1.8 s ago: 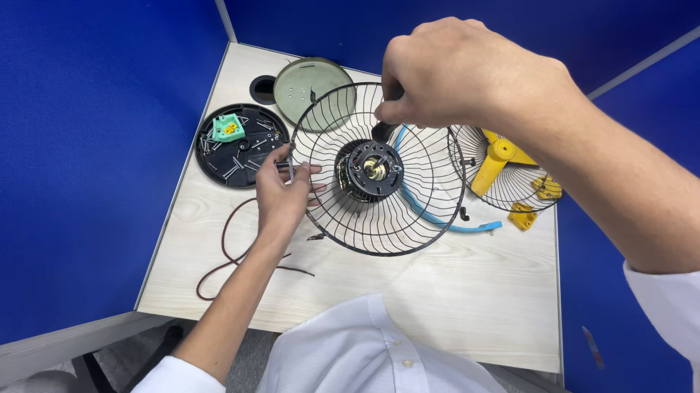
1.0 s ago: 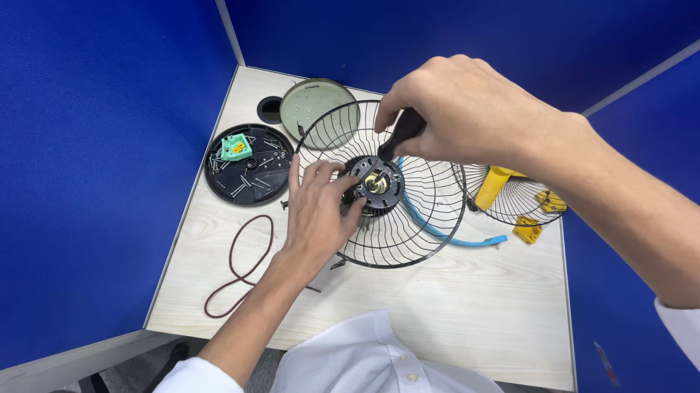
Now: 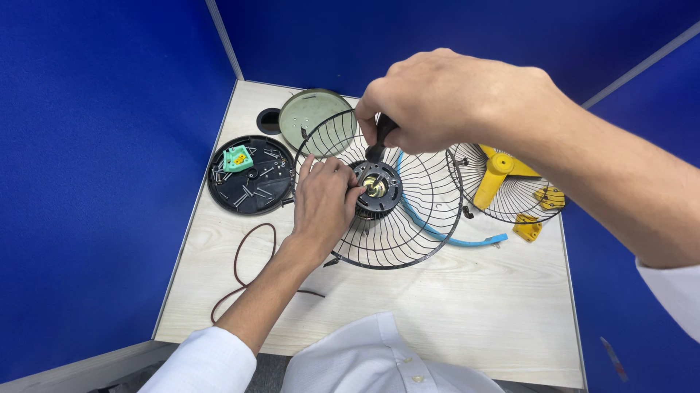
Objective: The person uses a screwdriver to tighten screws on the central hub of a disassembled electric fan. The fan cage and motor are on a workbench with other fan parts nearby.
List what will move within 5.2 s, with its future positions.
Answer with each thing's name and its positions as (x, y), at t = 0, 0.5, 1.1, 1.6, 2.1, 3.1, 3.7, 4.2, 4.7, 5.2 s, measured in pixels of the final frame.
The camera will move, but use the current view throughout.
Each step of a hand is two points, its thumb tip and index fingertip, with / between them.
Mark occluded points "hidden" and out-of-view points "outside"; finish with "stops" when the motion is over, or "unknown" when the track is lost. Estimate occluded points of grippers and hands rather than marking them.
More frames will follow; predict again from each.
black-handled screwdriver: (380, 143) (370, 119) (376, 128) (379, 130) (378, 126) (380, 130) (376, 137) (376, 147) (375, 133) (382, 139)
right hand: (394, 146)/(378, 131) (349, 93)/(368, 69) (360, 124)/(360, 116) (395, 54)/(375, 104) (419, 42)/(376, 96) (394, 57)/(364, 106) (363, 110)/(389, 113) (397, 138)/(384, 143) (347, 93)/(374, 96) (398, 142)/(391, 131)

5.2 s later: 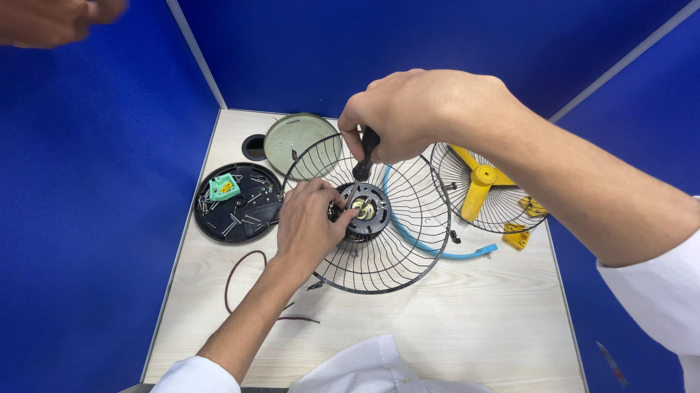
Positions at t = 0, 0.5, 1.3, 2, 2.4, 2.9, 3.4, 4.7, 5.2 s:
black-handled screwdriver: (365, 160) (369, 160) (365, 161) (363, 160) (365, 165) (395, 160) (359, 166) (368, 165) (372, 159)
right hand: (381, 163)/(374, 152) (350, 144)/(377, 134) (367, 166)/(362, 156) (341, 140)/(365, 136) (351, 140)/(388, 152) (419, 159)/(403, 148) (332, 145)/(383, 156) (364, 149)/(380, 144) (387, 161)/(370, 144)

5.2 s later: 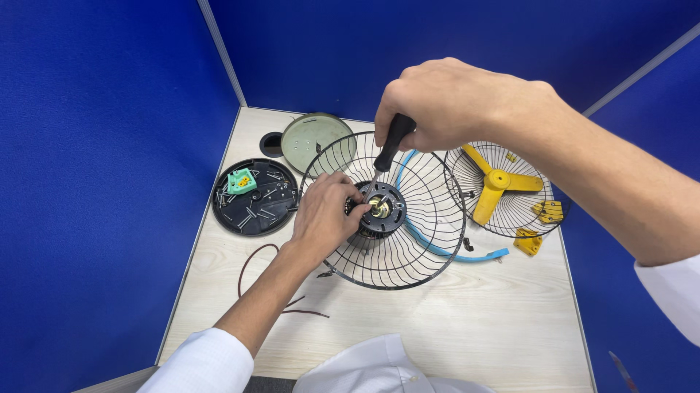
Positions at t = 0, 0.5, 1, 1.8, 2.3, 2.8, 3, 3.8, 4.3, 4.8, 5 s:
black-handled screwdriver: (388, 153) (378, 155) (383, 160) (385, 163) (391, 156) (385, 164) (391, 170) (392, 167) (384, 160) (387, 165) (383, 169)
right hand: (404, 155)/(387, 139) (366, 128)/(401, 134) (400, 164)/(381, 151) (373, 141)/(399, 146) (403, 154)/(387, 140) (369, 138)/(396, 142) (400, 164)/(399, 155) (383, 142)/(407, 149) (384, 168)/(375, 143) (375, 140)/(402, 149) (389, 156)/(393, 150)

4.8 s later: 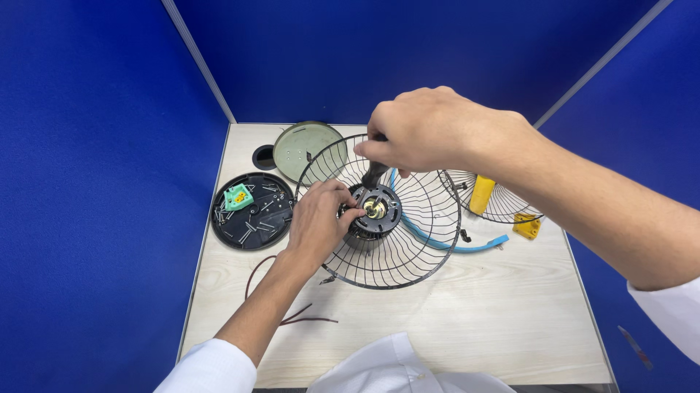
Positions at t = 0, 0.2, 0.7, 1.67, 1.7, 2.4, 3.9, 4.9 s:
black-handled screwdriver: (375, 171) (372, 175) (363, 164) (371, 168) (369, 167) (376, 174) (363, 135) (403, 167)
right hand: (361, 149)/(389, 154) (376, 163)/(381, 155) (348, 156)/(374, 141) (347, 154)/(363, 148) (345, 148)/(360, 145) (380, 159)/(379, 153) (372, 167)/(378, 145) (390, 154)/(404, 156)

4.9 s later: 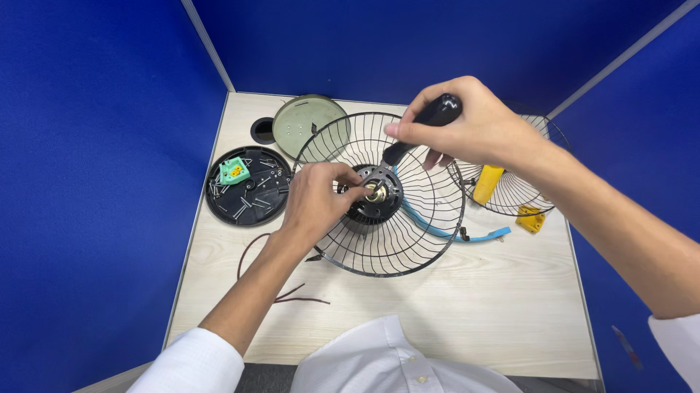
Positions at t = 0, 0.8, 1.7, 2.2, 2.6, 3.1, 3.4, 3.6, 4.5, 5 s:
black-handled screwdriver: (406, 144) (394, 139) (385, 137) (385, 139) (380, 141) (378, 146) (362, 142) (372, 141) (362, 151) (373, 149)
left hand: (368, 193)/(360, 183) (359, 197)/(352, 187) (362, 192)/(356, 184) (362, 188)/(353, 185) (361, 195)/(353, 186) (359, 195)/(355, 189) (361, 199)/(350, 168) (345, 189)/(299, 138) (314, 170)/(297, 125) (359, 194)/(352, 187)
right hand: (392, 130)/(407, 133) (388, 141)/(392, 134) (376, 153)/(385, 131) (360, 123)/(392, 111) (366, 102)/(390, 102) (379, 143)/(348, 114) (343, 138)/(347, 113) (345, 111)/(372, 98) (369, 166)/(343, 144) (359, 127)/(385, 123)

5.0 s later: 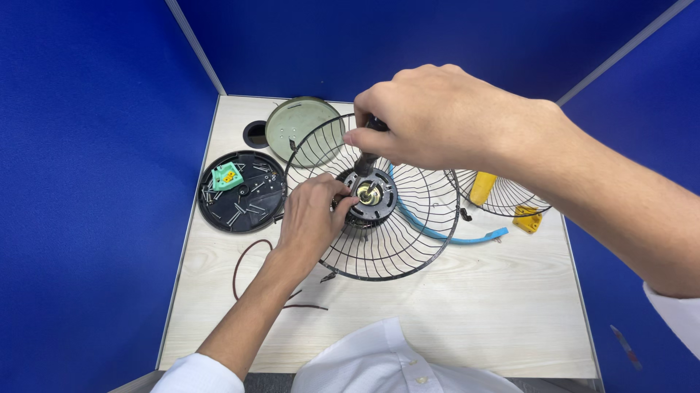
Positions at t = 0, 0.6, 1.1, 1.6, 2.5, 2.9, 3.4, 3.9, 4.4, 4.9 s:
black-handled screwdriver: (367, 158) (373, 148) (370, 150) (383, 158) (354, 149) (363, 157) (360, 163) (370, 164) (372, 159) (388, 164)
right hand: (353, 136)/(380, 131) (368, 162)/(360, 128) (343, 107)/(373, 128) (399, 151)/(388, 146) (338, 142)/(391, 139) (370, 166)/(372, 149) (330, 144)/(355, 136) (400, 153)/(380, 154) (357, 131)/(385, 131) (406, 171)/(386, 152)

